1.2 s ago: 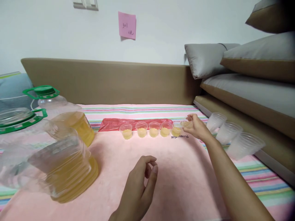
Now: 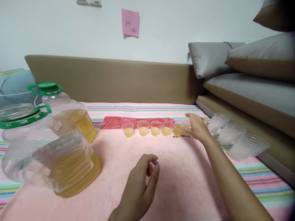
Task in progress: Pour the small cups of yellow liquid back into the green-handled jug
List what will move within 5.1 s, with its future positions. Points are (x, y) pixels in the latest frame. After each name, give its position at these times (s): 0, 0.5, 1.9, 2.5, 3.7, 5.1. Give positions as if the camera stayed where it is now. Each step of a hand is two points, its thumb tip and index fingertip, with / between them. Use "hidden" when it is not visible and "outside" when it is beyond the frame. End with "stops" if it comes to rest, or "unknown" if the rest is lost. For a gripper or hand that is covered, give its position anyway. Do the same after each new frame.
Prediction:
small clear plastic cup: (187, 126) (185, 126) (184, 122) (184, 122) (175, 113) (175, 112)
left hand: (156, 166)/(158, 162) (156, 166)/(159, 162) (156, 165)/(158, 161) (165, 141)/(164, 127) (172, 120)/(167, 109) (172, 119)/(168, 110)
right hand: (187, 127)/(184, 116) (187, 127)/(181, 116) (181, 125)/(177, 116) (177, 122)/(183, 113) (184, 107)/(186, 104) (185, 106)/(182, 104)

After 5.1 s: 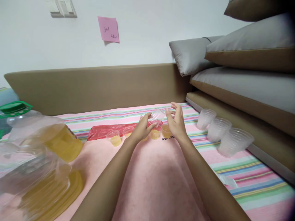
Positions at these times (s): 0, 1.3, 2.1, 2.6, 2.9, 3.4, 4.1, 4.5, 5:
small clear plastic cup: (159, 116) (159, 119) (171, 121) (197, 135) (221, 143) (207, 147) stops
left hand: (157, 123)/(153, 114) (158, 126)/(156, 113) (178, 179)/(175, 198) (177, 196)/(170, 214) (170, 206)/outside (173, 212)/outside (161, 199)/(162, 213) (117, 145)/(102, 140) (120, 140)/(106, 133)
right hand: (166, 110)/(165, 107) (162, 122)/(162, 114) (173, 122)/(182, 125) (200, 137)/(200, 137) (211, 147)/(216, 141) (202, 149)/(211, 145) (204, 163)/(210, 160) (133, 143)/(134, 129) (128, 140)/(129, 130)

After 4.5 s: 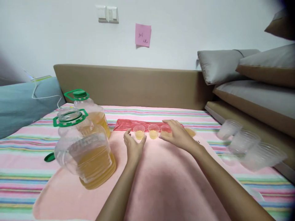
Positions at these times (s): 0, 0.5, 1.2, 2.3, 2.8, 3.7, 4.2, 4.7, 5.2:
small clear plastic cup: (139, 132) (139, 133) (159, 151) (170, 159) stops
small clear plastic cup: (153, 131) (153, 132) (184, 155) (197, 157) (194, 155) (187, 156) (188, 156) (187, 156) (185, 157)
left hand: (144, 136)/(131, 130) (143, 133)/(132, 125) (165, 155)/(151, 136) (178, 170)/(163, 147) (149, 144)/(151, 143) (149, 143)/(154, 145) (151, 143)/(156, 146) (185, 170)/(175, 144) (184, 168)/(184, 146)
right hand: (161, 136)/(161, 124) (152, 135)/(152, 125) (180, 155)/(183, 132) (193, 155)/(196, 147) (187, 157)/(190, 144) (183, 160)/(182, 143) (184, 161)/(182, 144) (184, 161)/(181, 143) (184, 161)/(179, 143)

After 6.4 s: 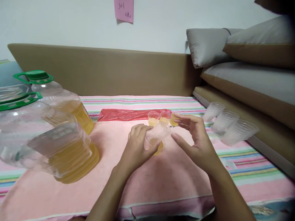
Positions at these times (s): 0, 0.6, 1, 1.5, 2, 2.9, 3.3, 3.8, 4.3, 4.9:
small clear plastic cup: (158, 135) (156, 137) (159, 135) (162, 134) (163, 133) (162, 132) (171, 123) (212, 117) (262, 126) (228, 127)
left hand: (156, 142)/(154, 130) (157, 141)/(155, 131) (163, 139)/(159, 125) (165, 140)/(160, 126) (166, 141)/(161, 126) (164, 138)/(162, 121) (133, 123)/(136, 127) (135, 129)/(136, 145) (137, 130)/(139, 144) (136, 131)/(138, 144)
right hand: (169, 137)/(175, 120) (161, 138)/(168, 122) (168, 133)/(178, 116) (181, 130)/(173, 119) (182, 132)/(169, 124) (165, 136)/(175, 118) (182, 123)/(185, 117) (215, 124)/(215, 122) (240, 132)/(248, 130) (216, 128)/(228, 129)

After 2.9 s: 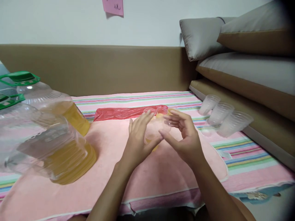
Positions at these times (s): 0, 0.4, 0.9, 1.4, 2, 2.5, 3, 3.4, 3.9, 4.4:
small clear plastic cup: (157, 128) (166, 119) (206, 110) (255, 116) (223, 119) (217, 119) (218, 120) (221, 121) (214, 124) (213, 125)
left hand: (159, 134)/(155, 117) (126, 121)/(130, 125) (127, 127)/(130, 143) (130, 128)/(133, 142) (129, 129)/(132, 142) (131, 129)/(134, 141) stops
right hand: (159, 132)/(168, 114) (176, 118)/(179, 112) (209, 117)/(209, 115) (234, 123)/(242, 121) (211, 121)/(223, 121) (208, 123)/(221, 123) (216, 118)/(221, 112) (223, 120)/(228, 116) (215, 119)/(224, 122) (210, 125)/(227, 116)

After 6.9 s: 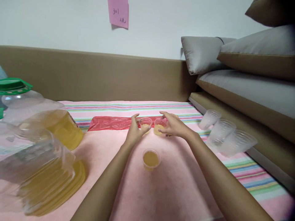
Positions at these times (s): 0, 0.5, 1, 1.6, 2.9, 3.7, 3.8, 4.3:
small clear plastic cup: (145, 125) (125, 143) (183, 216) (188, 174) (187, 170) stops
small clear plastic cup: (160, 126) (183, 151) (201, 167) (226, 166) (224, 176) (211, 174) (210, 174) (217, 174)
left hand: (150, 127)/(139, 115) (133, 146)/(114, 122) outside/(163, 176) (196, 180)/(175, 154) (197, 176)/(177, 152) stops
right hand: (159, 129)/(158, 113) (179, 147)/(181, 124) (189, 162)/(191, 142) (204, 158)/(205, 140) (200, 169)/(190, 144) (201, 171)/(194, 158) (201, 171)/(193, 157) (203, 167)/(191, 147)

